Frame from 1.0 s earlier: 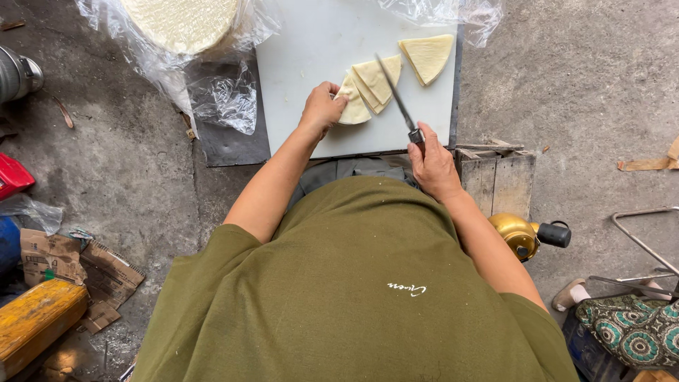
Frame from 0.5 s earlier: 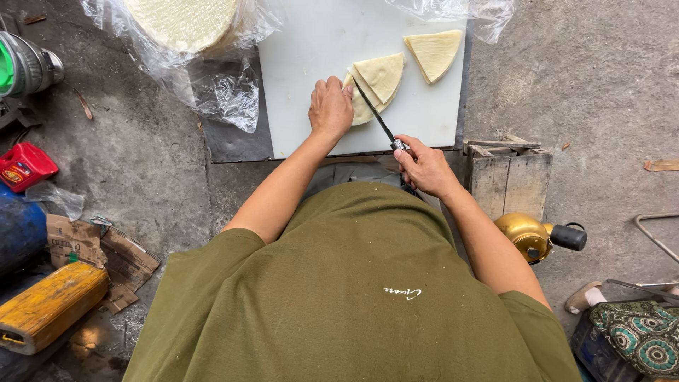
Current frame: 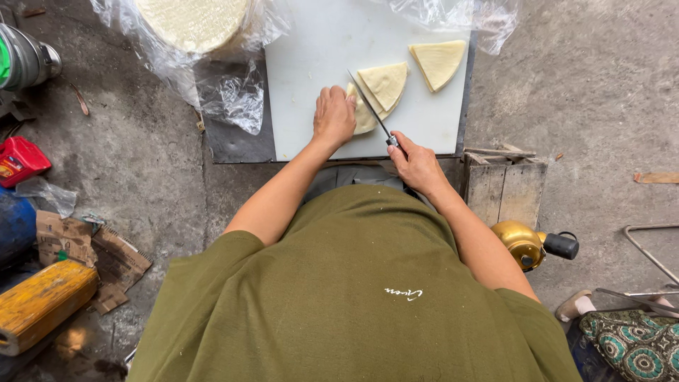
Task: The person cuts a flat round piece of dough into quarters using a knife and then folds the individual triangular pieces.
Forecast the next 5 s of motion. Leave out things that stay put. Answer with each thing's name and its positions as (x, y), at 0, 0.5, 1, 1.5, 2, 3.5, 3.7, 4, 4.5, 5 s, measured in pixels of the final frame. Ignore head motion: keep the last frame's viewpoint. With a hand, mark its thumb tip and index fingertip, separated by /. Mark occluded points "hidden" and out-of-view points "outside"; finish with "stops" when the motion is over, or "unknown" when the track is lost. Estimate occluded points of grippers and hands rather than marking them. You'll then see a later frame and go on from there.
knife with wooden handle: (384, 128) (376, 127) (352, 126) stops
triangular dough piece: (362, 115) (327, 101) (312, 114) (308, 114) (385, 102) (390, 89) (391, 87) (385, 93) (394, 79) (446, 56)
left hand: (353, 97)/(344, 98) (312, 84)/(308, 87) (295, 96)/(303, 90) (289, 99)/(296, 92) (368, 89)/(370, 88) (380, 103)/(380, 80) (378, 98)/(386, 71) (370, 96)/(388, 66) (378, 95)/(384, 64) (437, 60)/(432, 51)
right hand: (389, 147)/(392, 131) (387, 152)/(388, 129) (374, 85)/(388, 51) (369, 101)/(374, 67) (389, 96)/(397, 78) (379, 100)/(400, 84) (379, 101)/(398, 80) (390, 102)/(390, 76) (385, 95)/(400, 69) (446, 57)/(452, 49)

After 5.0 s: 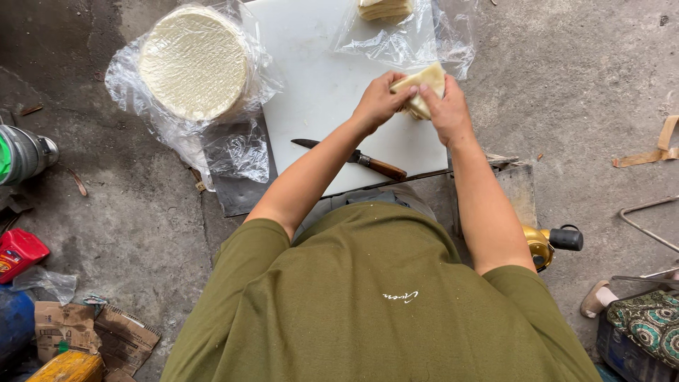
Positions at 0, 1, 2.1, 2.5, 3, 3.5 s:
triangular dough piece: (421, 85) (417, 78) (418, 82) (414, 88) (418, 104) (476, 153)
left hand: (414, 89)/(409, 82) (404, 79)/(396, 73) (411, 81)/(388, 68) (416, 88)/(398, 56) (418, 118)/(423, 76) (440, 62)/(441, 54)
right hand: (422, 85)/(425, 78) (422, 76)/(439, 69) (423, 83)/(444, 59) (423, 93)/(414, 59) (417, 126)/(420, 104) (478, 151)/(474, 137)

